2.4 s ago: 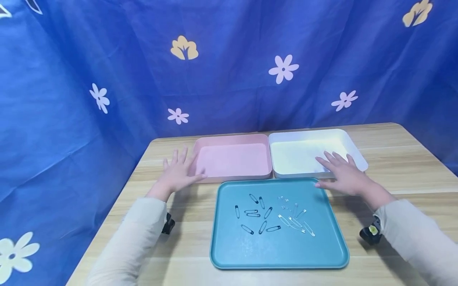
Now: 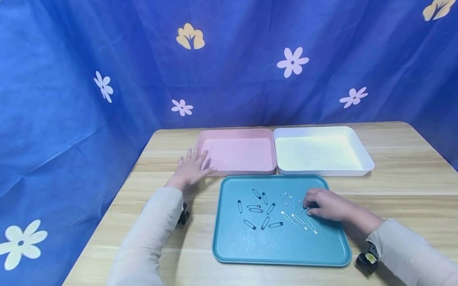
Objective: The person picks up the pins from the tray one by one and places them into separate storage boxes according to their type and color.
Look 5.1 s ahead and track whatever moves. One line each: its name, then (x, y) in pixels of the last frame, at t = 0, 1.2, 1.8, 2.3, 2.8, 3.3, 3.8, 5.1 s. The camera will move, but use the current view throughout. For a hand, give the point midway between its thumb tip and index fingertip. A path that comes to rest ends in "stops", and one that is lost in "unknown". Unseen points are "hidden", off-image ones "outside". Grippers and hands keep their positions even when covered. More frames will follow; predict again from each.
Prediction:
silver safety pin: (303, 211) (305, 211) (303, 202) (291, 186) (274, 172) (266, 164) (255, 159) (241, 156)
right hand: (294, 213) (300, 211) (296, 203) (282, 186) (266, 173) (258, 165) (247, 159) (233, 157)

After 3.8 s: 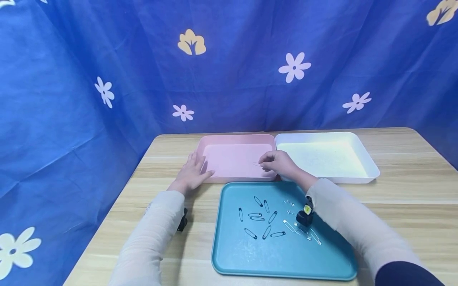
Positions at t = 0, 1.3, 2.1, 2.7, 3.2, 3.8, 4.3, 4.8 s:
silver safety pin: (257, 164) (242, 162) stops
right hand: (248, 165) (234, 162) (231, 165) (231, 164) (235, 160) (239, 160) (251, 163) (261, 171)

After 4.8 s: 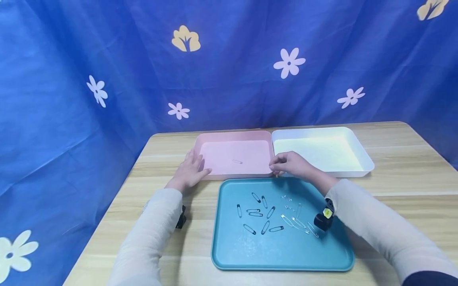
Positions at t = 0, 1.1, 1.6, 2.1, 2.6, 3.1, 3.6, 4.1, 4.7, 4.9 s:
silver safety pin: (298, 212) (298, 212) (298, 212) (298, 212) (297, 211) (297, 211) (291, 199) (281, 186) (269, 170) (265, 166)
right hand: (259, 167) (284, 187) (287, 199) (289, 209) (291, 211) (292, 210) (283, 198) (272, 186) (261, 173) (259, 168)

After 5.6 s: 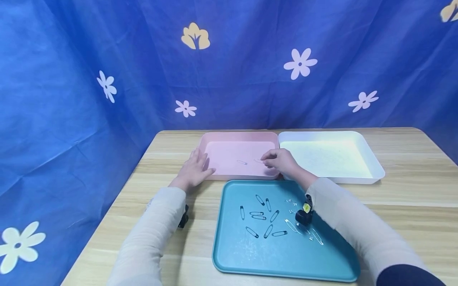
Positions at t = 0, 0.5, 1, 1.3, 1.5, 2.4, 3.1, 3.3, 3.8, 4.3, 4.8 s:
silver safety pin: (258, 160) (250, 156) (246, 157) stops
right hand: (250, 162) (243, 157) (239, 157) (239, 157) (238, 157) (238, 159) (243, 159) (247, 160) (256, 164) (267, 174) (281, 183)

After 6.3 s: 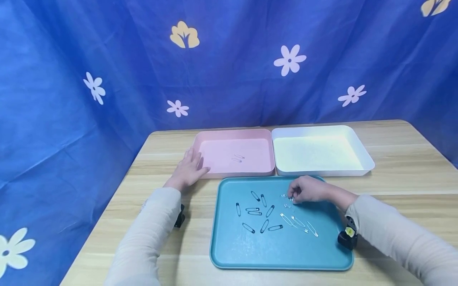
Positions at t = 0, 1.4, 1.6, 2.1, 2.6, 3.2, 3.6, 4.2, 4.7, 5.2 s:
silver safety pin: (291, 201) (291, 198) (287, 192) (274, 177) (265, 166) (254, 158) (249, 155) (244, 154) stops
right hand: (281, 201) (284, 197) (279, 193) (266, 179) (257, 167) (246, 160) (242, 157) (237, 154) stops

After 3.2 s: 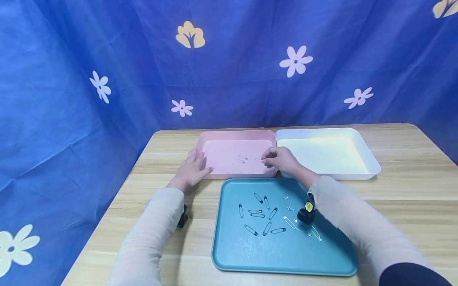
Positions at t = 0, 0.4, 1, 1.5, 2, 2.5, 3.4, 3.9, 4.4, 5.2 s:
silver safety pin: (258, 160) (253, 156) (248, 155) stops
right hand: (250, 161) (245, 158) (241, 155) (239, 154) (239, 155) (240, 155) (253, 156) (264, 165) (278, 180) (298, 212)

